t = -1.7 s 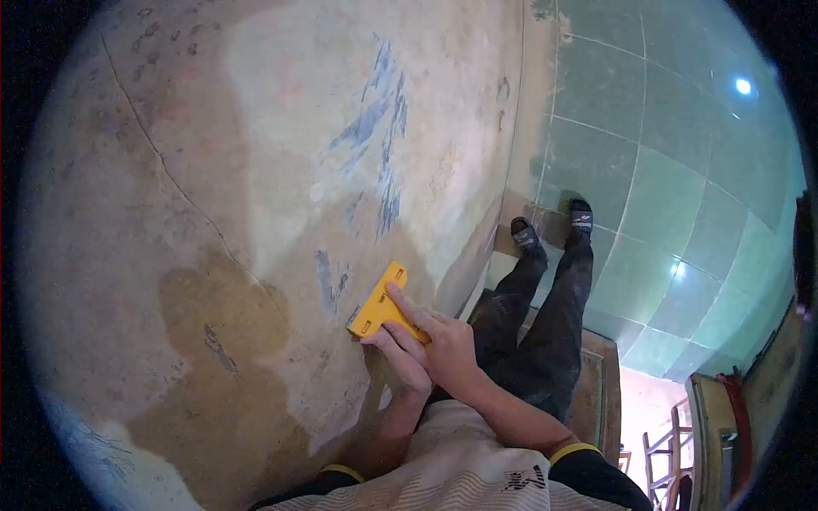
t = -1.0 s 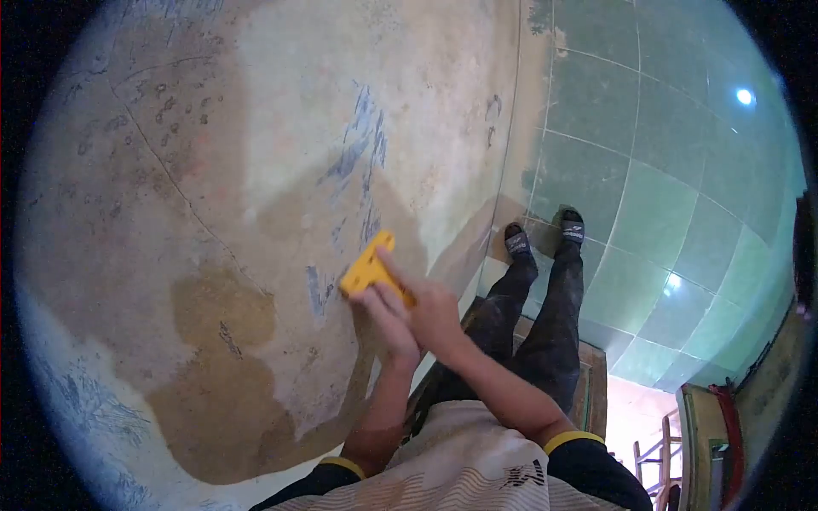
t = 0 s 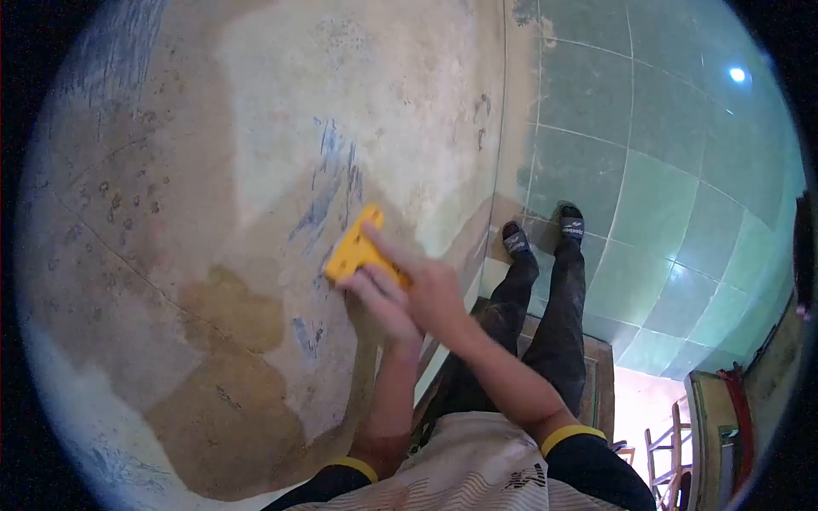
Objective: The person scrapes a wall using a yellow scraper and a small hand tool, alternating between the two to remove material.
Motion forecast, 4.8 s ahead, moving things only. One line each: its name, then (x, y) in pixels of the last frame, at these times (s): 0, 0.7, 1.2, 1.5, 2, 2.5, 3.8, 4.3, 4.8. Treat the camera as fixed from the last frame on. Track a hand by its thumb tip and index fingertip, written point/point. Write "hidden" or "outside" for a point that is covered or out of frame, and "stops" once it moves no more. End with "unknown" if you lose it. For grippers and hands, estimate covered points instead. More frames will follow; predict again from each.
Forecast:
yellow scraper: (358, 248) (356, 271) (357, 252) (357, 268) (354, 258) (352, 255) (345, 263) (357, 240) (349, 248)
left hand: (364, 281)/(347, 267) (362, 301)/(357, 282) (359, 277)/(354, 259) (359, 294)/(346, 276) (339, 274)/(352, 250) (352, 279)/(340, 261) (340, 294)/(340, 271) (341, 264)/(351, 243) (355, 272)/(336, 259)
right hand: (373, 275)/(372, 231) (376, 290)/(367, 243) (372, 283)/(370, 240) (373, 295)/(370, 252) (364, 279)/(364, 236) (366, 285)/(363, 239) (362, 297)/(361, 247) (369, 273)/(374, 227) (365, 286)/(362, 238)

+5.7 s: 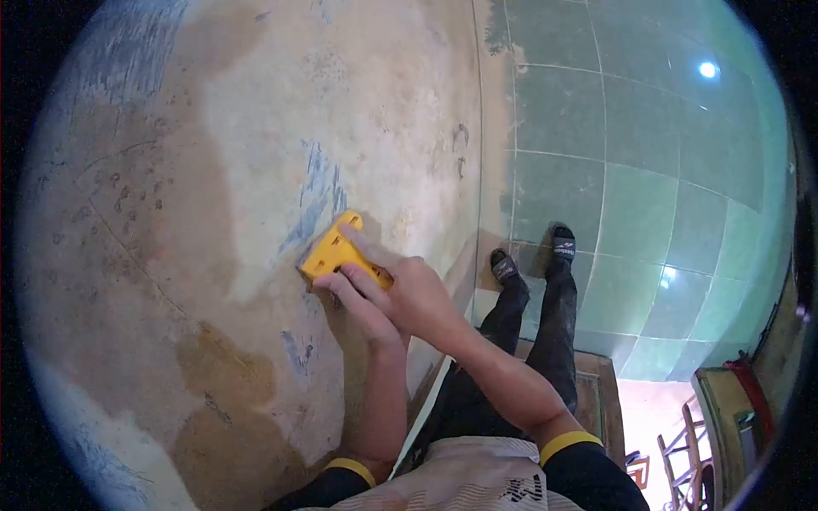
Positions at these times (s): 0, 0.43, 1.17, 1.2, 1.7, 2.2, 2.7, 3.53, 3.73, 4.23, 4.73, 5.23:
yellow scraper: (336, 250) (324, 271) (329, 276) (329, 277) (337, 278) (341, 254) (341, 246) (338, 234) (328, 267) (330, 269) (335, 245) (337, 231)
left hand: (342, 276)/(344, 264) (328, 277)/(332, 257) (340, 278)/(335, 259) (342, 279)/(337, 262) (338, 305)/(333, 284) (348, 286)/(337, 272) (332, 291)/(325, 269) (329, 263)/(350, 240) (324, 279)/(339, 255) (339, 299)/(328, 277) (341, 261)/(336, 248) (328, 288)/(324, 267)
right hand: (351, 281)/(347, 236) (342, 295)/(335, 246) (341, 291)/(340, 241) (342, 293)/(341, 244) (347, 300)/(346, 253) (353, 285)/(353, 242) (347, 280)/(350, 239) (345, 259)/(350, 215) (337, 290)/(340, 244) (340, 285)/(341, 236) (346, 264)/(349, 217) (344, 259)/(346, 211)

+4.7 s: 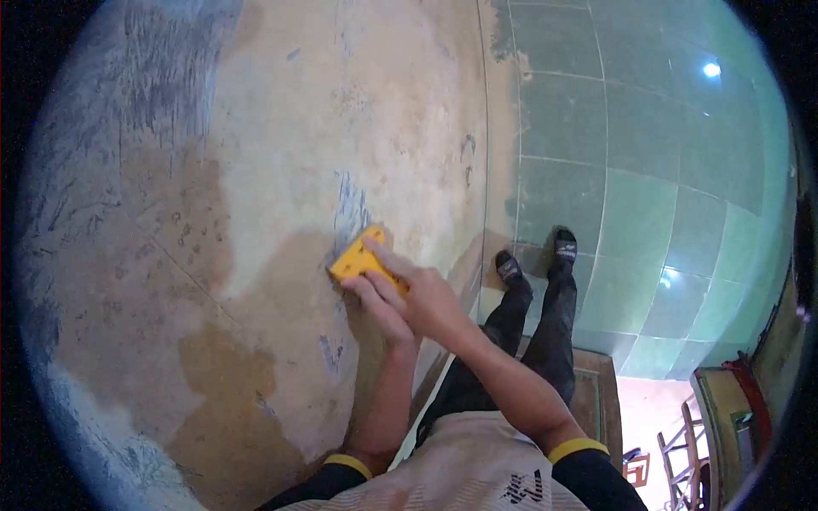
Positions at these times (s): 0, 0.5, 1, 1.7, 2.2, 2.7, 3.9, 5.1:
yellow scraper: (360, 258) (362, 246) (360, 258) (365, 354) (367, 315) (364, 336) (367, 310) (377, 320)
left hand: (364, 271)/(359, 258) (352, 294)/(349, 276) (352, 246)/(364, 235) (366, 367)/(367, 348) (373, 343)/(365, 330) (376, 348)/(365, 332) (357, 326)/(361, 311) (374, 350)/(381, 322)
right hand: (373, 277)/(374, 236) (372, 273)/(372, 231) (370, 281)/(373, 246) (376, 375)/(373, 341) (379, 338)/(378, 302) (374, 358)/(371, 323) (378, 327)/(377, 288) (390, 338)/(383, 305)

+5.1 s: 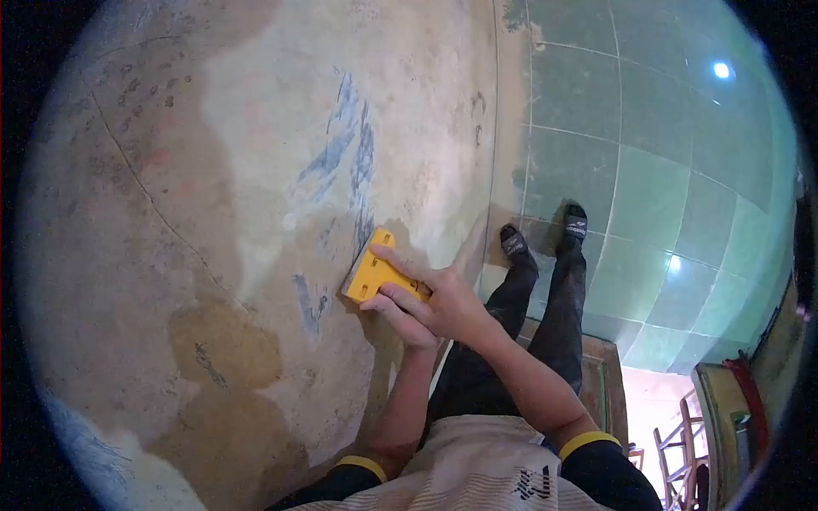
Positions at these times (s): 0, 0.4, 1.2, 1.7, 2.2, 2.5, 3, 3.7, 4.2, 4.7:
yellow scraper: (374, 270) (376, 281) (370, 286) (367, 266) (376, 272) (364, 260) (368, 293) (367, 307) (370, 262) (374, 276)
left hand: (368, 310)/(379, 273) (386, 299)/(379, 284) (372, 292)/(369, 273) (369, 293)/(366, 272) (389, 298)/(356, 303) (367, 294)/(360, 275) (386, 300)/(384, 284) (381, 313)/(367, 301) (363, 277)/(367, 258) (379, 310)/(369, 298)
right hand: (391, 293)/(383, 250) (395, 306)/(385, 264) (388, 298)/(383, 254) (387, 290)/(384, 245) (391, 297)/(384, 251) (380, 290)/(378, 243) (386, 314)/(381, 273) (377, 329)/(375, 287) (384, 284)/(382, 241) (387, 294)/(382, 254)

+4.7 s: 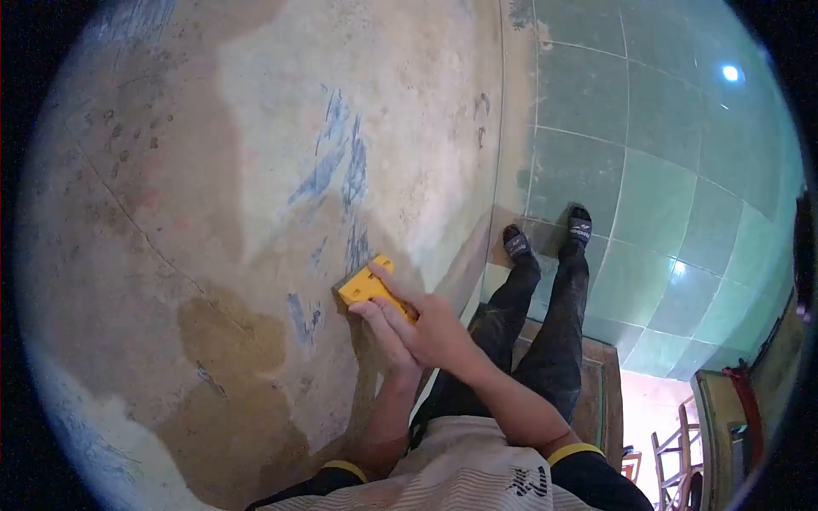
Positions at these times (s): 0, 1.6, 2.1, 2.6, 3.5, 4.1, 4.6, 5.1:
yellow scraper: (369, 285) (353, 289) (346, 266) (352, 283) (389, 255) (383, 232) (384, 243) (386, 239)
left hand: (375, 316)/(366, 303) (345, 303)/(355, 278) (367, 307)/(357, 287) (361, 291)/(350, 271) (353, 277)/(388, 255) (360, 255)/(392, 239) (412, 259)/(378, 246) (412, 263)/(380, 246)
right hand: (379, 307)/(376, 268) (370, 308)/(362, 264) (362, 296)/(353, 246) (368, 296)/(360, 247) (404, 291)/(404, 247) (398, 270)/(385, 234) stops

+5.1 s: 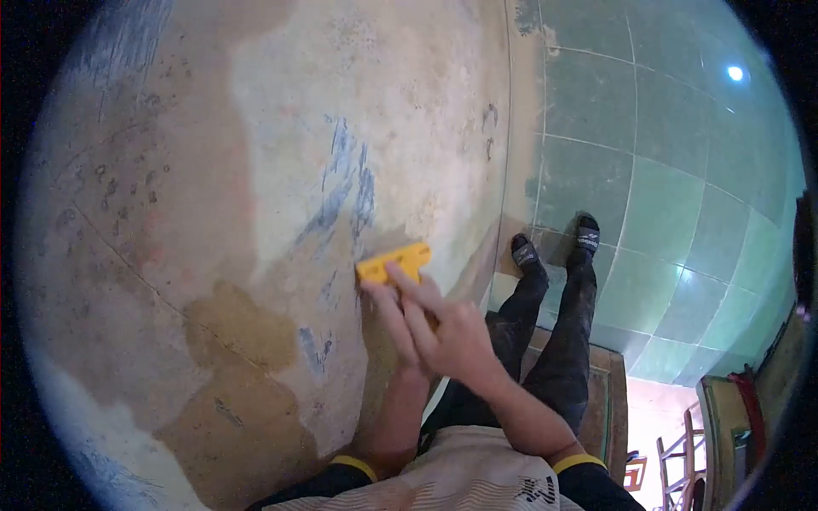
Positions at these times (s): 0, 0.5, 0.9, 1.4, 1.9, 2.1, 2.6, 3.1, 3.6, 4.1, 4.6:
yellow scraper: (395, 266) (392, 258) (401, 250) (405, 252) (406, 261) (438, 324) (553, 334) (616, 367) (631, 328) (646, 312) (692, 287)
small gray hand tool: hidden hidden hidden hidden hidden hidden (507, 390) (526, 411) (342, 124) (293, 100) (257, 274)
left hand: (420, 286)/(389, 271) (388, 294)/(381, 279) (420, 286)/(383, 268) (388, 268)/(409, 254) (405, 279)/(395, 263) (421, 321)/(442, 311) (493, 359)/(511, 350) (571, 423)/(562, 391) (392, 172)/(395, 168) (342, 153)/(339, 156) (321, 295)/(330, 277)
right hand: (407, 300)/(397, 261) (405, 297)/(397, 263) (415, 280)/(408, 253) (418, 280)/(411, 249) (420, 286)/(415, 260) (440, 334)/(440, 311) (526, 359)/(514, 357) (590, 382)/(570, 384) (615, 331)/(600, 345) (634, 313)/(621, 325) (680, 287)/(668, 301)

